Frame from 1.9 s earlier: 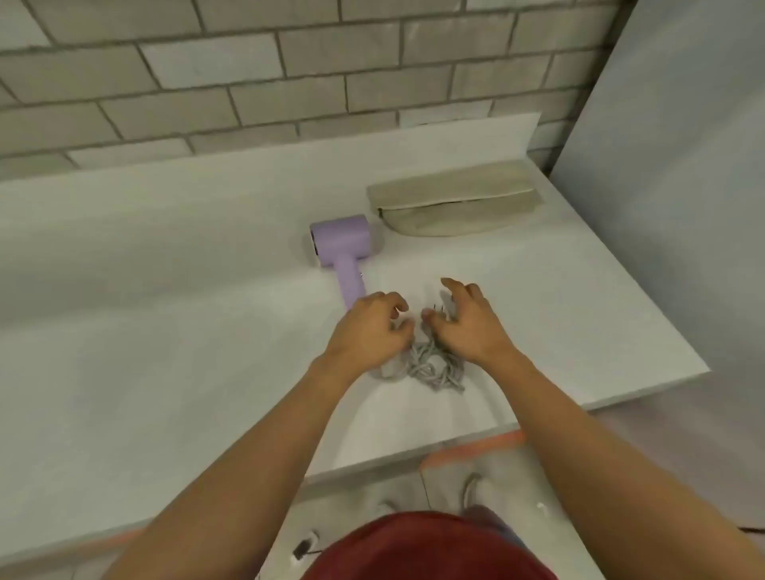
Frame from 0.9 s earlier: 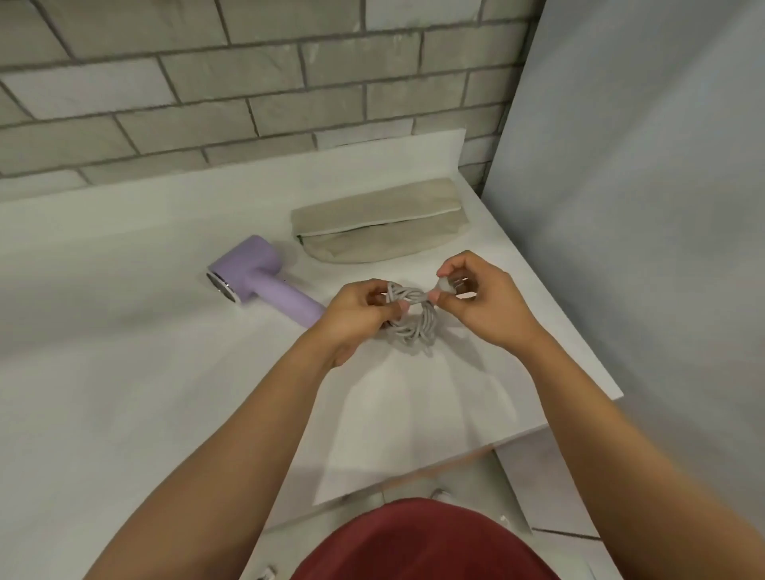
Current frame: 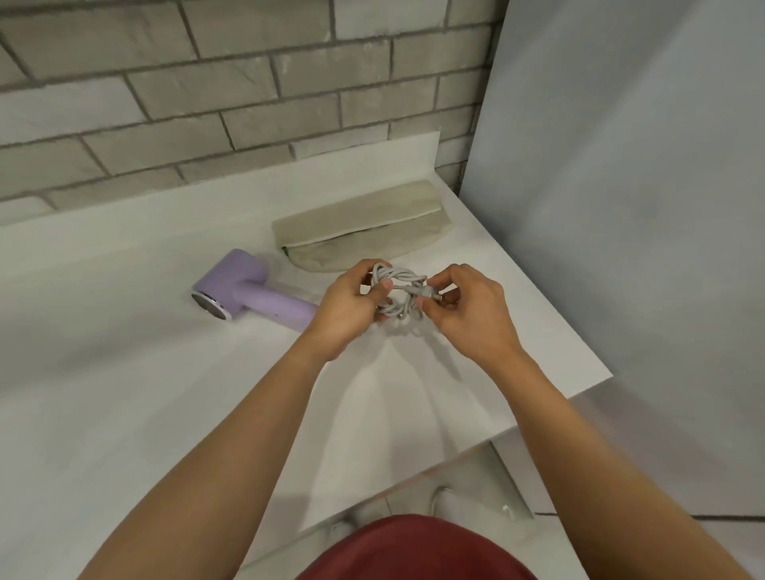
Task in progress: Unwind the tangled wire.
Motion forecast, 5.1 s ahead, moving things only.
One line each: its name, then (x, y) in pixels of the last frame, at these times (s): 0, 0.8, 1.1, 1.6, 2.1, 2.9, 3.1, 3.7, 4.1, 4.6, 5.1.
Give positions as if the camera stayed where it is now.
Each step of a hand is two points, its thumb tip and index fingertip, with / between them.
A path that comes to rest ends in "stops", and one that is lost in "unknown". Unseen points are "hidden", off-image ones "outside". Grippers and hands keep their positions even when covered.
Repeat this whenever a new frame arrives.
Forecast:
grey power cord with plug: (398, 292) (383, 312) (388, 309) (387, 305) (382, 310) (383, 307) (392, 305) (403, 289) (403, 283) (408, 281) (414, 289)
left hand: (389, 277)/(394, 269) (373, 282)/(388, 281) (380, 280)/(392, 273) (380, 276)/(394, 272) (376, 284)/(392, 280) (356, 288)/(365, 282) (348, 275)/(364, 263) (384, 330)/(369, 312) (381, 335)/(374, 301) (358, 280)/(362, 275) (332, 313)/(340, 298)
right hand: (424, 302)/(432, 293) (409, 326)/(422, 309) (408, 318)/(422, 299) (409, 315)/(417, 287) (400, 319)/(400, 296) (397, 308)/(398, 281) (406, 298)/(408, 295) (413, 266)/(410, 273) (409, 257)/(405, 264) (414, 261)/(410, 267) (421, 265)/(412, 270)

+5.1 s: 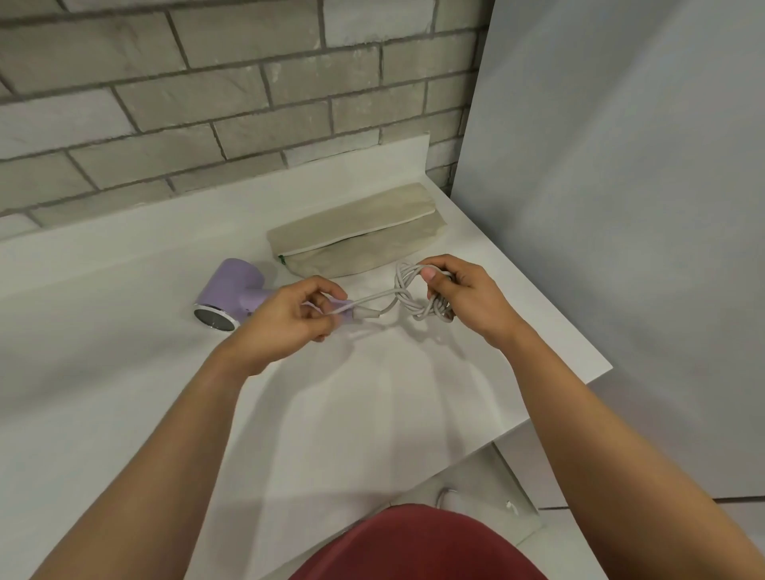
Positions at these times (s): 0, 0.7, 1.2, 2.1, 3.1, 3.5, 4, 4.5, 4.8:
grey power cord with plug: (421, 292) (406, 289) (409, 289) (409, 290) (395, 275) (397, 280) (386, 286) (383, 287) (372, 286)
left hand: (338, 320)/(346, 304) (359, 259)/(349, 231) (376, 267)/(375, 256) (404, 285)/(401, 266) (384, 259)/(386, 258) (383, 262)/(385, 262) (370, 266)/(369, 271) (365, 279)/(357, 267) (357, 297)/(366, 257)
right hand: (424, 268)/(415, 273) (416, 266)/(408, 268) (417, 263)/(407, 265) (399, 244)/(392, 234) (404, 273)/(402, 257) (397, 274)/(394, 248) (408, 279)/(386, 302) (420, 303)/(427, 265) (445, 286)/(468, 243)

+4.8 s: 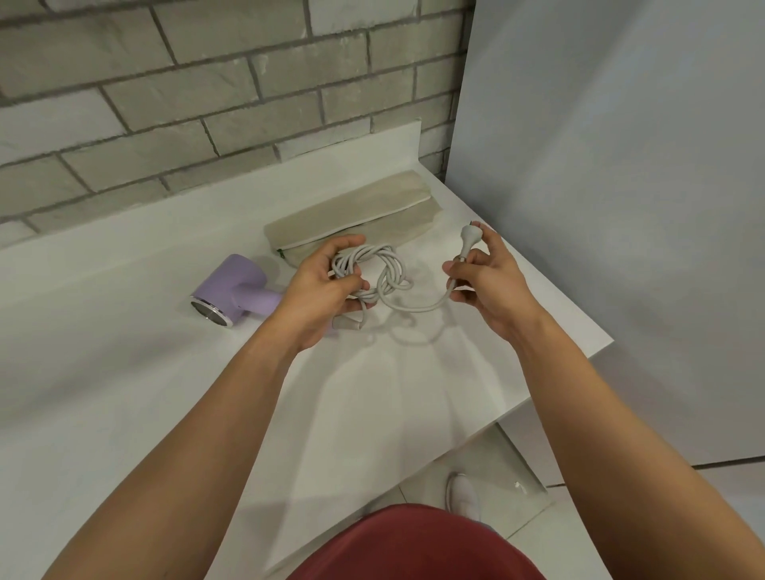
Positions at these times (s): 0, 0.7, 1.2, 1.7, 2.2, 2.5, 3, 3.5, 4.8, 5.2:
grey power cord with plug: (373, 273) (391, 275) (380, 260) (363, 274) (365, 288) (364, 300) (372, 306) (367, 317) stops
left hand: (359, 284)/(366, 244) (387, 256)/(388, 268) (370, 238)/(378, 231) (354, 260)/(352, 246) (347, 277)/(356, 267) (353, 276)/(352, 289) (365, 257)/(376, 278) (353, 288)/(366, 294) (349, 291)/(361, 300) (312, 228)/(321, 227)
right hand: (445, 268)/(466, 225) (440, 304)/(446, 296) (401, 303)/(407, 248) (384, 288)/(390, 253) (368, 304)/(366, 281) (361, 297)/(376, 295) (373, 295)/(370, 292) (377, 304)/(367, 303) (380, 303)/(374, 302) (384, 307)/(386, 312)

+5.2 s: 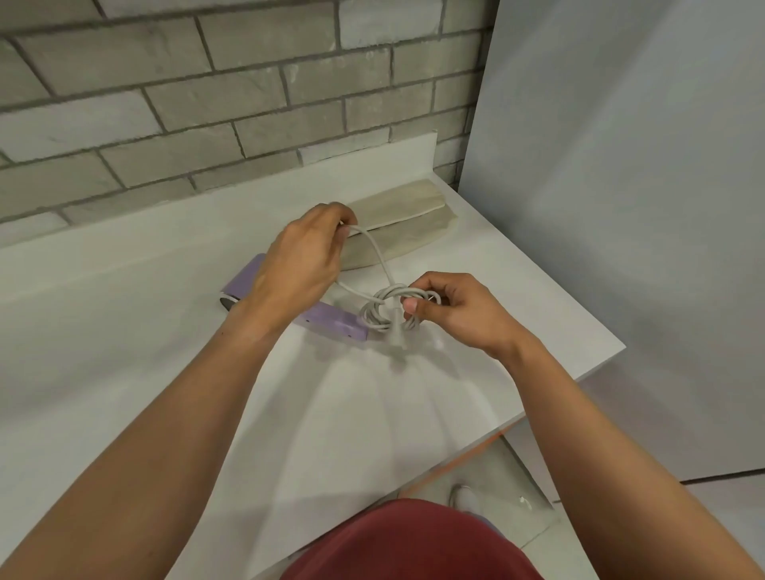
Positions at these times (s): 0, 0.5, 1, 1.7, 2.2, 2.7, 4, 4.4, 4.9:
grey power cord with plug: (394, 307) (390, 304) (391, 308) (402, 293) (415, 293) (406, 300) (361, 286) (355, 301) (366, 306)
purple hair dryer: (258, 287) (258, 287) (258, 287) (258, 287) (258, 287) (258, 287) (275, 274) (255, 288) (245, 294)
left hand: (342, 223)/(349, 222) (363, 222)/(384, 225) (371, 261)/(408, 228) (359, 237)/(362, 247) (360, 324)/(342, 325) (386, 370)/(368, 407) (363, 273)/(362, 276) (374, 303)/(375, 287) (350, 281)/(368, 293)
right hand: (406, 302)/(407, 307) (397, 296)/(387, 281) (392, 298)/(384, 300) (413, 278)/(408, 253) (434, 286)/(423, 279) (420, 294)/(408, 283) (410, 284)/(402, 276) (391, 299)/(387, 288) (386, 300)/(373, 283)

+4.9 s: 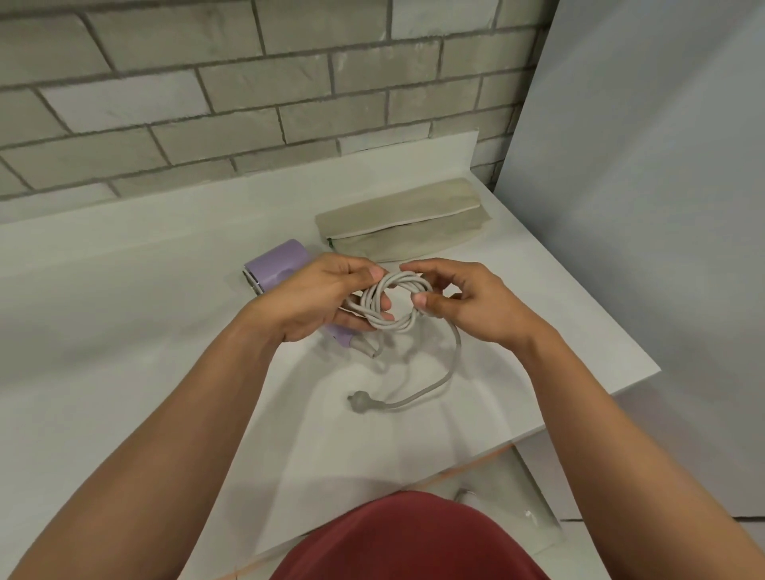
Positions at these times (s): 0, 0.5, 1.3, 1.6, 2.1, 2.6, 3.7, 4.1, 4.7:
grey power cord with plug: (394, 300) (403, 318) (412, 311) (419, 311) (420, 307) (419, 304) (429, 292) (425, 303) (439, 307)
left hand: (382, 273)/(397, 288) (395, 289)/(411, 283) (411, 272)/(396, 277) (370, 249)/(366, 261) (386, 240)/(371, 246) (397, 287)/(423, 253) (359, 379)/(359, 389) (375, 320)/(387, 317) (435, 313)/(449, 309)
right hand: (415, 296)/(404, 277) (411, 308)/(403, 299) (419, 300)/(412, 290) (428, 300)/(419, 290) (426, 297)/(419, 286) (428, 295)/(421, 293) (441, 275)/(436, 264) (434, 300)/(428, 284) (459, 304)/(453, 304)

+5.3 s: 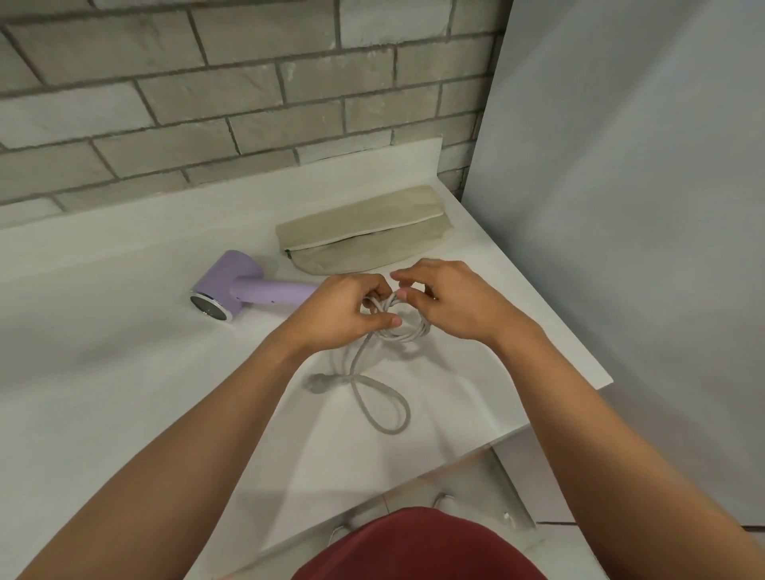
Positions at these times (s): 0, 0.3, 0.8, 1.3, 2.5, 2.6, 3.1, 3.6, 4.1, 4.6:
grey power cord with plug: (399, 318) (393, 306) (395, 293) (393, 291) (404, 282) (399, 285) (399, 297) (394, 301) (384, 307) (374, 331)
left hand: (401, 320)/(386, 308) (394, 308)/(383, 297) (375, 302)/(381, 288) (383, 289)/(378, 286) (383, 282)/(369, 292) (380, 282)/(359, 289) (383, 295)/(363, 302) (382, 290)/(376, 298) (372, 297)/(372, 301) (383, 307)/(365, 318)
right hand: (399, 289)/(389, 274) (397, 290)/(390, 292) (406, 269)/(394, 271) (398, 271)/(391, 268) (421, 214)/(412, 217) (419, 216)/(413, 221) (405, 221)/(402, 218) (402, 272)/(371, 244) (444, 179)/(438, 180) (451, 219)/(439, 229)

